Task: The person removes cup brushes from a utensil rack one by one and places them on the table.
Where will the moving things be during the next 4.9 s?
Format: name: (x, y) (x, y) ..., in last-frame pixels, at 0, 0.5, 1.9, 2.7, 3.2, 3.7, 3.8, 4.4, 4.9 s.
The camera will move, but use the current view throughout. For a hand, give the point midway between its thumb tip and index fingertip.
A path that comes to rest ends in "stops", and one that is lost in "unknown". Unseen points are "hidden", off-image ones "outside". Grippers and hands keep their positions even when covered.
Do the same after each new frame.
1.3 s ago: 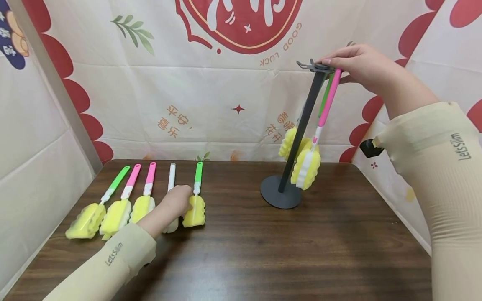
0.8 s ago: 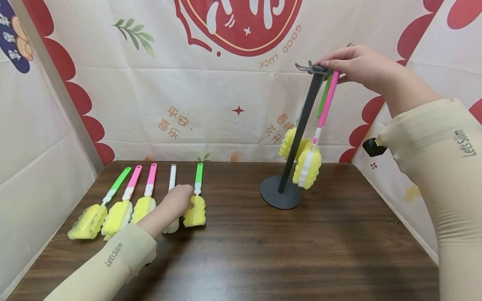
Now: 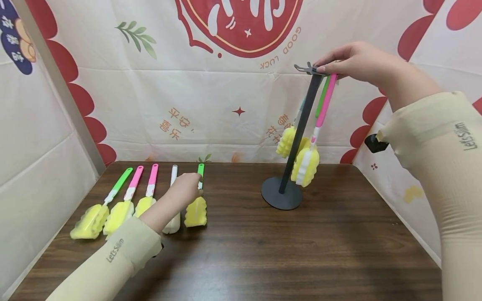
pink-handled sponge cup brush: (315, 136) (315, 136) (315, 136) (274, 131) (274, 130) (274, 133) (276, 133) (276, 136) (274, 137)
black utensil rack with rotating hooks: (298, 135) (295, 135) (281, 137) (276, 136) stops
left hand: (210, 187) (230, 178) (264, 161) (268, 159) (273, 160) (273, 161) (274, 161) (278, 165) (278, 168)
right hand: (325, 69) (318, 69) (301, 67) (297, 66) (289, 64) (287, 68) (287, 68) (280, 65) (279, 69)

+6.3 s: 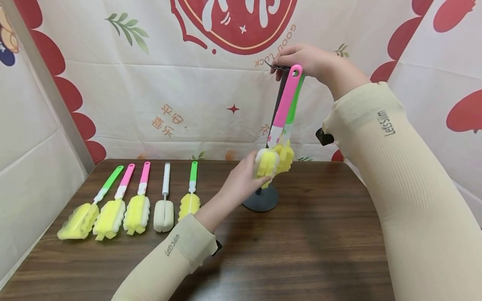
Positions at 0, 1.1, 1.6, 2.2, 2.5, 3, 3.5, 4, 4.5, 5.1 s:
pink-handled sponge cup brush: (275, 134) (262, 144) (253, 145) (241, 147) (231, 149) (226, 153) (220, 157) (218, 162) (213, 166) (213, 172)
left hand: (272, 166) (259, 175) (252, 179) (243, 182) (236, 183) (230, 187) (225, 189) (224, 193) (219, 186) (221, 189)

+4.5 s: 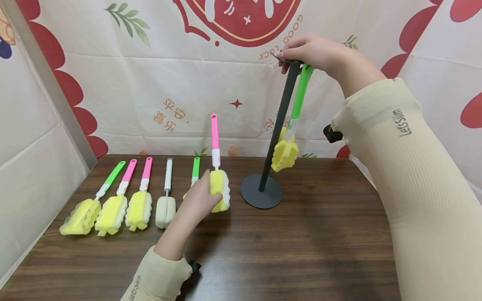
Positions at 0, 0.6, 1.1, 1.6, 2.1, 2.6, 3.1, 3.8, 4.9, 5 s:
pink-handled sponge cup brush: (216, 162) (216, 169) (215, 173) (219, 178) (221, 184) (217, 192) stops
left hand: (222, 183) (224, 186) (227, 188) (229, 192) (231, 196) (230, 201) (228, 201) (224, 194) (240, 186) (243, 183)

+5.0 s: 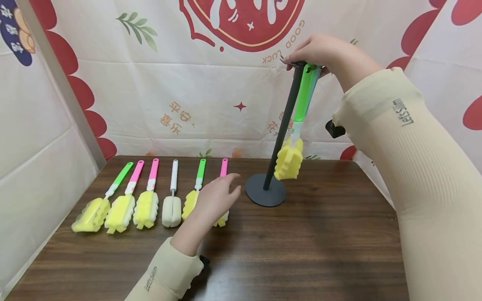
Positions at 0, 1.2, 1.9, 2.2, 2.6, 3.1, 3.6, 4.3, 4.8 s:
green-handled sponge cup brush: (297, 126) (297, 126) (289, 125) (290, 126) (291, 126) (291, 126) (289, 127) (290, 123) (283, 126)
left hand: (248, 182) (281, 153) (287, 155) (290, 157) (291, 156) (290, 155) (287, 156) (288, 154) (283, 158)

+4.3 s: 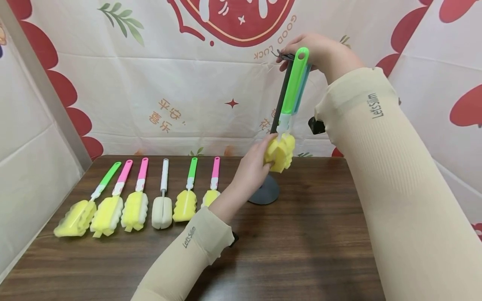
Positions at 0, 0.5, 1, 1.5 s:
green-handled sponge cup brush: (285, 118) (279, 121) (267, 122) (256, 126)
left hand: (282, 149) (278, 153) (270, 154) (265, 159)

